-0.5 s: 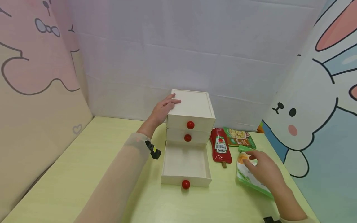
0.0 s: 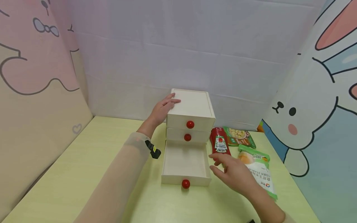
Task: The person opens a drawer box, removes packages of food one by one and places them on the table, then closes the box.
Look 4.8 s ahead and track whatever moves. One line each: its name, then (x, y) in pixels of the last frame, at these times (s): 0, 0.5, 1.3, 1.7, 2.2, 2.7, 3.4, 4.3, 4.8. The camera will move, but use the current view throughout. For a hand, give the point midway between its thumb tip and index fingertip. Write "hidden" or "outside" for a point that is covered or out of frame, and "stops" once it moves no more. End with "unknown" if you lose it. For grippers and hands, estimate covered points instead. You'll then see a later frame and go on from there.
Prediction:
white drawer with red knob: (186, 168) (186, 168) (185, 168) (185, 168) (187, 160) (185, 156) (185, 153) (185, 146) (185, 145)
right hand: (209, 163) (186, 185) (182, 187) (181, 185) (184, 174) (181, 169) (183, 162) (183, 151) (183, 149)

